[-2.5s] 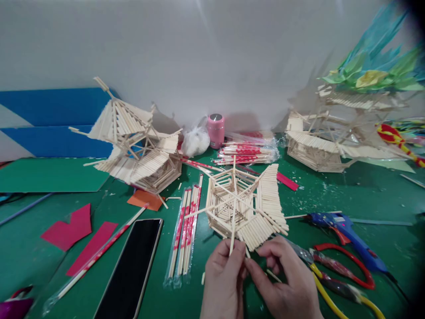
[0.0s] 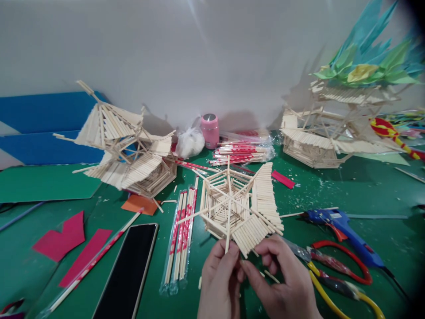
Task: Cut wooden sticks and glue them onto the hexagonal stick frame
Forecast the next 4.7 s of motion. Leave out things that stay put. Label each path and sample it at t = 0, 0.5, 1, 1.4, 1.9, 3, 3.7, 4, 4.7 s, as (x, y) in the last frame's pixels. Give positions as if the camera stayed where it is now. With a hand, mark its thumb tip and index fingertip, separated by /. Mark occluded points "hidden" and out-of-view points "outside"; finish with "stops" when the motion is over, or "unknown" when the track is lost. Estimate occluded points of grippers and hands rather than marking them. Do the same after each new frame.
short wooden stick: hidden hidden (216, 270) (216, 270) (216, 270) (216, 270) (221, 267) (224, 268) (264, 309)
left hand: (241, 243)/(238, 252) (239, 244)/(238, 249) (208, 261)/(218, 276) (233, 317)/(238, 317) (229, 306)/(233, 313) (205, 298)/(209, 308) (219, 283)/(222, 287) (215, 278)/(218, 286) outside
right hand: (248, 259)/(257, 257) (248, 258)/(256, 255) (296, 291)/(302, 302) (291, 310)/(286, 297) (283, 306)/(279, 295) (228, 285)/(219, 269) (259, 279)/(250, 266) (283, 280)/(275, 268) (259, 292)/(259, 305)

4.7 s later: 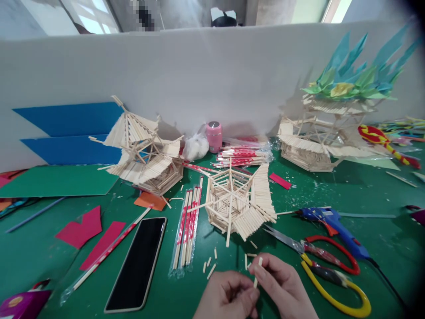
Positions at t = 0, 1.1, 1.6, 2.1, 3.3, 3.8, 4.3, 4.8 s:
short wooden stick: (258, 273) (238, 248) (238, 246) (237, 242) (238, 236) stops
right hand: (255, 267)/(255, 279) (249, 256)/(244, 269) (242, 257)/(242, 269) (244, 252)/(244, 262) (247, 246)/(246, 257) (249, 245)/(246, 254) (248, 243)/(245, 251) (248, 260)/(247, 256)

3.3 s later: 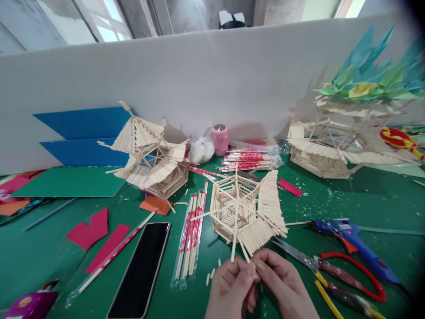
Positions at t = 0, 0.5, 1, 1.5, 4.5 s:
short wooden stick: (245, 253) (246, 250) (246, 251) (246, 252) (258, 274)
left hand: (253, 265)/(254, 281) (252, 260)/(255, 280) (252, 260)/(254, 278) (255, 261)/(253, 278) (259, 294)/(259, 299)
right hand: (255, 262)/(253, 274) (256, 261)/(253, 271) (255, 258)/(252, 266) (255, 277)/(254, 274) unknown

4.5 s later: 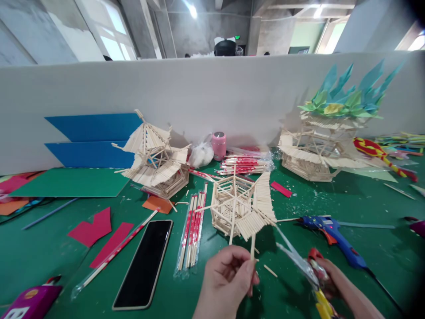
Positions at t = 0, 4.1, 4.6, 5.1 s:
short wooden stick: (253, 247) hidden (267, 265) hidden

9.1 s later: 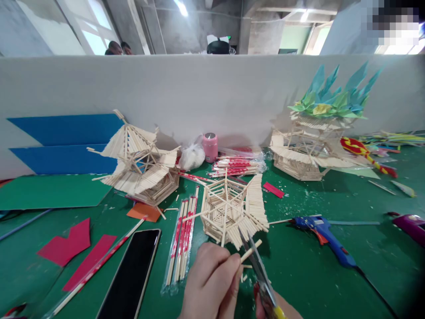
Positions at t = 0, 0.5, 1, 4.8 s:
short wooden stick: (250, 252) (248, 264) (258, 269) (267, 283)
left hand: (231, 272)/(245, 266) (231, 274)/(243, 269) (247, 285)/(254, 297) (261, 302)/(259, 318)

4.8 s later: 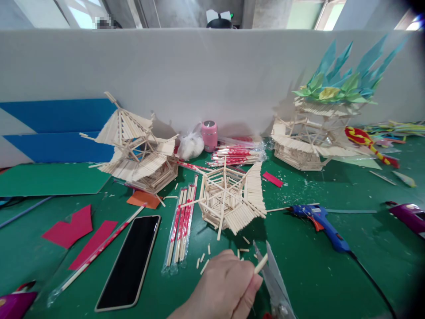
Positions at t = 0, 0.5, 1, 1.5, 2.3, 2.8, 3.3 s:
scissors with red and yellow handles: hidden (305, 267) (294, 252) (291, 246) stops
short wooden stick: (261, 264) (245, 256) (254, 257) (252, 246) (250, 253) (253, 249) (253, 253)
left hand: (255, 282)/(252, 295) (241, 254)/(249, 276) (250, 254)/(259, 278) (236, 247)/(259, 261) (253, 258)/(253, 249) (242, 246)/(253, 248) (243, 251)/(253, 250)

